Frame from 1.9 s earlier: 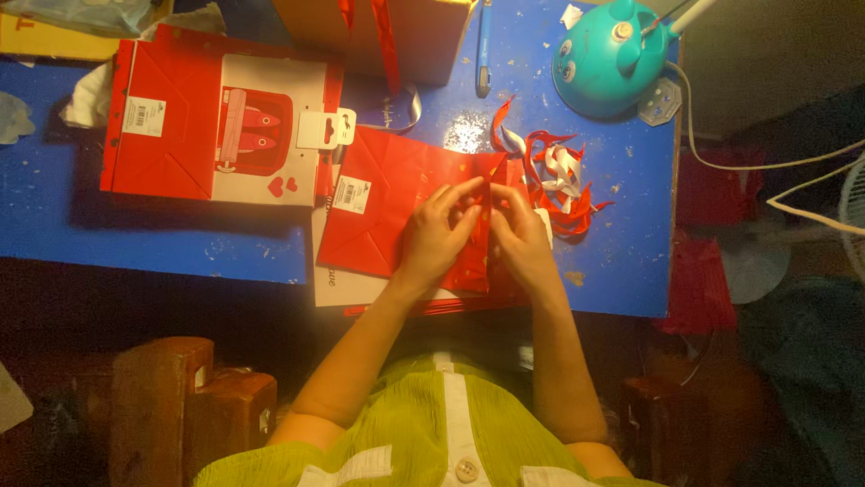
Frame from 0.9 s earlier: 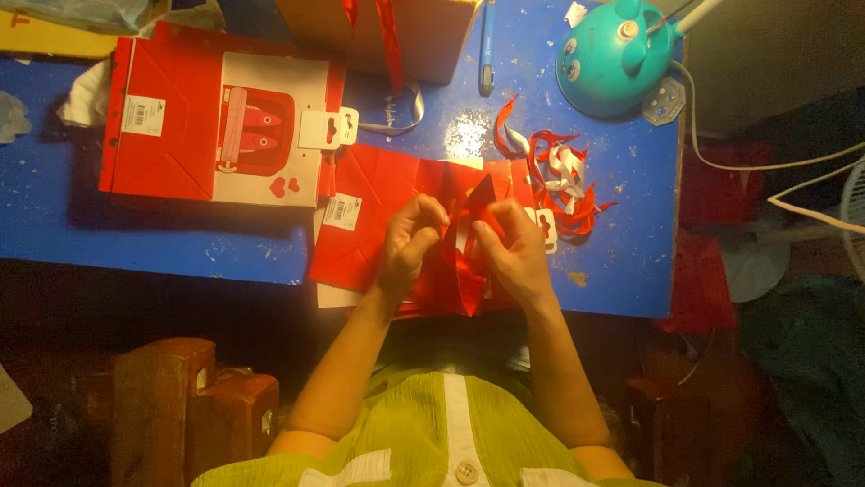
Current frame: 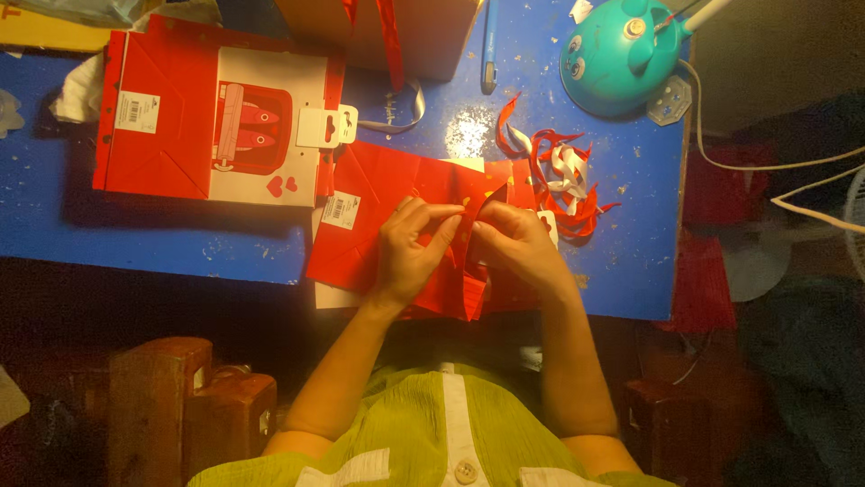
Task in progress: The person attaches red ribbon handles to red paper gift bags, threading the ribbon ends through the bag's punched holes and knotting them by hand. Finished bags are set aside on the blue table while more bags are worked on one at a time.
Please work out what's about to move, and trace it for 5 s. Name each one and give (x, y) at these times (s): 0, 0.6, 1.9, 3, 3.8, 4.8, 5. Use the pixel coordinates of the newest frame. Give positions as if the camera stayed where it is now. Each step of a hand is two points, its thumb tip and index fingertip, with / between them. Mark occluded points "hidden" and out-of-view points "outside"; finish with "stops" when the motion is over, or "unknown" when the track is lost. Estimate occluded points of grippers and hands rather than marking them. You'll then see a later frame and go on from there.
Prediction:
red ribbon handle: (453, 243) (449, 223) (450, 225) (431, 215) (451, 235) stops
left hand: (457, 219)/(458, 208) (437, 211)/(439, 206) (455, 199)/(447, 194) (453, 208)/(439, 191) (466, 216)/(469, 204) (464, 210)/(459, 201) (455, 204)/(448, 200)
right hand: (477, 225)/(469, 223) (479, 219)/(475, 210) (480, 214)/(478, 208) (481, 218)/(478, 211) (484, 219)/(482, 211) (481, 218)/(478, 208) (481, 217)/(477, 205)

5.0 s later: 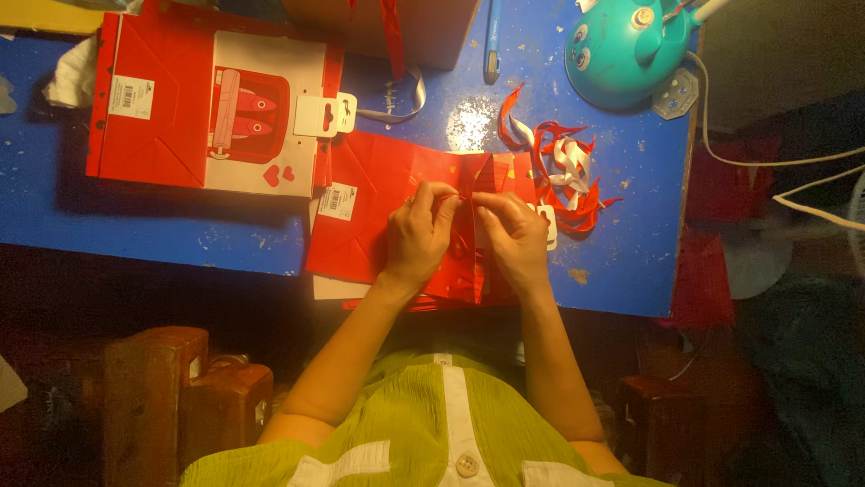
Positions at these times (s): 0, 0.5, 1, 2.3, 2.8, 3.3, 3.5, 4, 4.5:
red ribbon handle: (451, 223) (446, 219) (445, 217) (420, 159) (421, 160) (420, 167) (420, 176) (418, 188) (426, 194)
left hand: (455, 197)/(447, 192) (464, 202)/(459, 198) (468, 205)/(465, 193) (482, 249)/(465, 230) (475, 242)/(457, 232) (466, 236)/(454, 232) stops
right hand: (481, 210)/(477, 197) (482, 208)/(482, 195) (483, 207)/(484, 201) (493, 238)/(487, 221) (479, 258)/(476, 237) (485, 243)/(487, 236) (482, 248)/(483, 233) stops

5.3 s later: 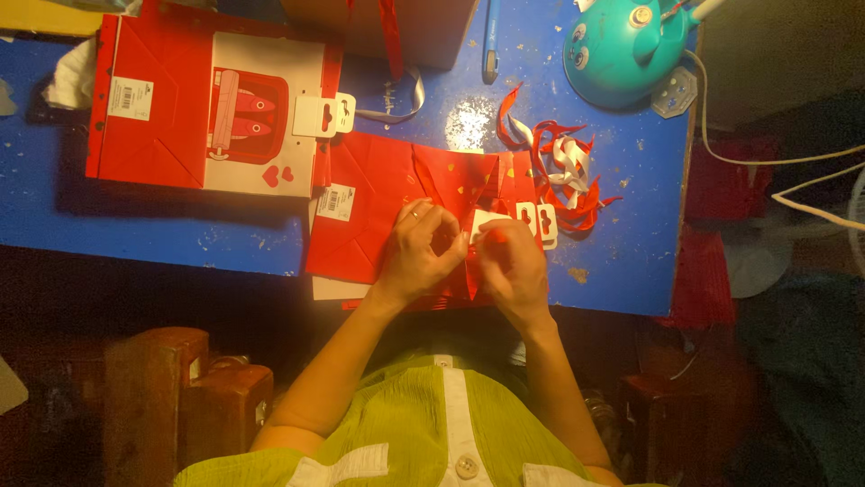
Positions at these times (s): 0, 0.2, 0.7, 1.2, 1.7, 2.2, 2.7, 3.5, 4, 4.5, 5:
red ribbon handle: (446, 230) (482, 236) (497, 235) (503, 244) (500, 248) (502, 251) (497, 259) (497, 265) (499, 265) (566, 147) (566, 131)
left hand: (465, 234)/(451, 234) (466, 234)/(451, 234) (472, 238)/(455, 244) (471, 238)/(454, 248) (472, 237)/(454, 245) (470, 235)/(454, 243) (473, 237)/(455, 244) (465, 254)/(456, 252) (476, 249)/(454, 245) (468, 241)/(452, 239) (443, 232)/(436, 216)
right hand: (483, 248)/(485, 229) (482, 254)/(491, 219) (493, 249)/(495, 228) (489, 245)/(493, 231) (481, 249)/(484, 233) (482, 249)/(484, 234) (478, 254)/(480, 239) (488, 261)/(479, 245) (495, 260)/(482, 239) (569, 163)/(584, 135) (491, 252)/(516, 205)

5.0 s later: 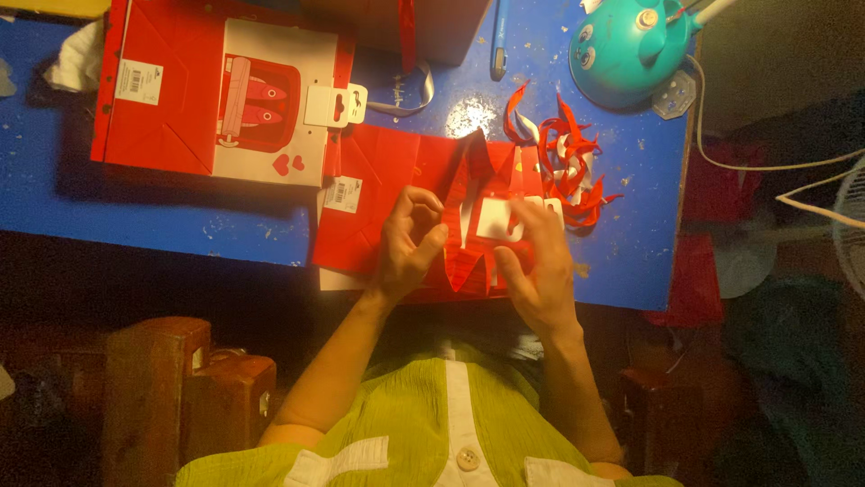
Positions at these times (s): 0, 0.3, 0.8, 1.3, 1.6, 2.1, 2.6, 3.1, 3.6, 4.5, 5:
red gift bag with gold hearts: (401, 212) (410, 214) (438, 204) (318, 149) (258, 142) stops
white 'Packed with Love' gift bag: (400, 235) (400, 235) (400, 235) (400, 235) (400, 235) (406, 216) (402, 224) (400, 231) stops
red ribbon handle: hidden hidden hidden hidden hidden (475, 220) (473, 212) (468, 222) (449, 246) (440, 246) (442, 240)
left hand: (447, 227)/(440, 211) (491, 266)/(484, 218) (481, 284)/(476, 270) (477, 281)/(469, 276) (454, 243)/(449, 235) (491, 216)/(478, 179) (476, 215)/(462, 216) (473, 228)/(465, 235) (454, 244)/(449, 235) (453, 229)/(451, 215) (445, 215)/(439, 198)
right hand: (496, 246)/(520, 200) (503, 232)/(527, 179) (533, 214)/(537, 186) (427, 171)/(448, 112) (433, 189)/(433, 145) (498, 215)/(529, 174) (503, 222)/(522, 179) (496, 220)/(500, 191) (462, 231)/(461, 217) (473, 220)/(471, 215) (473, 222)/(471, 219)

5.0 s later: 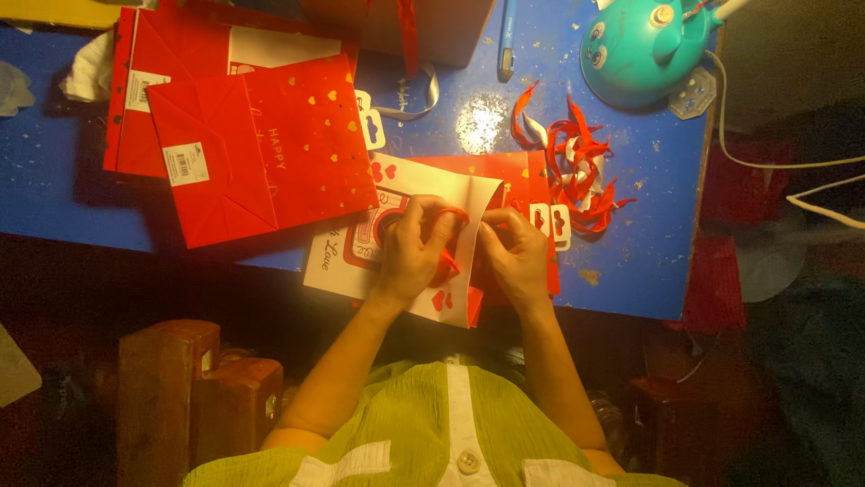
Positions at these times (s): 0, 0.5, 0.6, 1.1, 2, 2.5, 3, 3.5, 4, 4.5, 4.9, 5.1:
white 'Packed with Love' gift bag: (397, 238) (397, 238) (397, 237) (396, 237) (396, 238) (396, 238) (394, 239) (395, 239) (394, 237) (402, 232) (407, 228) (424, 221)
red ribbon handle: (449, 243) (446, 247) (447, 250) (444, 248) (437, 245) (433, 243) (434, 236) (435, 236) (435, 235) (417, 237) (404, 239) (390, 232)
left hand: (452, 219)/(446, 202) (451, 211)/(448, 208) (456, 220)/(454, 207) (452, 212)/(449, 203) (443, 205)/(444, 208) (445, 207)/(442, 210) (462, 219)/(458, 214) (462, 222)/(458, 213) (451, 225)/(456, 209) (422, 198)/(423, 184) (430, 197)/(419, 175) (486, 268)/(481, 249)
right hand: (480, 226)/(479, 222) (479, 226)/(479, 222) (479, 226)/(479, 221) (478, 227)/(478, 221) (478, 227)/(478, 219) (475, 226)/(474, 216) (477, 226)/(475, 217) (479, 227)/(477, 223) (473, 227)/(472, 218) (481, 220)/(478, 206) (489, 214)/(483, 200) (508, 210)/(501, 194)

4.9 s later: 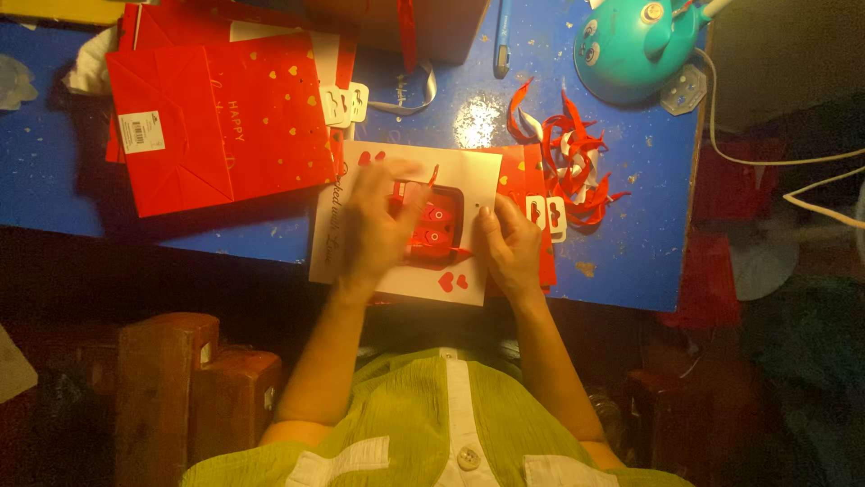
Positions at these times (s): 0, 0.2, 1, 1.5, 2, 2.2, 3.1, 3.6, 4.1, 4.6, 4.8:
white 'Packed with Love' gift bag: (406, 223) (422, 216) (415, 207) stops
red ribbon handle: (403, 233) (388, 226) (384, 221) (382, 222) (388, 223) (389, 222) (444, 224) (471, 230) (485, 244) (491, 238) (496, 243)
left hand: (428, 191)/(417, 170) (483, 261)/(478, 242) (494, 241)/(459, 234) (483, 238)/(460, 238) (483, 237)/(463, 237) stops
right hand: (486, 209)/(481, 196) (505, 206)/(499, 190) (488, 249)/(483, 238) (483, 239)/(483, 233) (504, 229)/(503, 220) (490, 237)/(491, 220) (500, 231)/(503, 215) (496, 233)/(499, 215) (486, 238)/(488, 228) (488, 233)/(491, 224) (485, 241)/(488, 224)

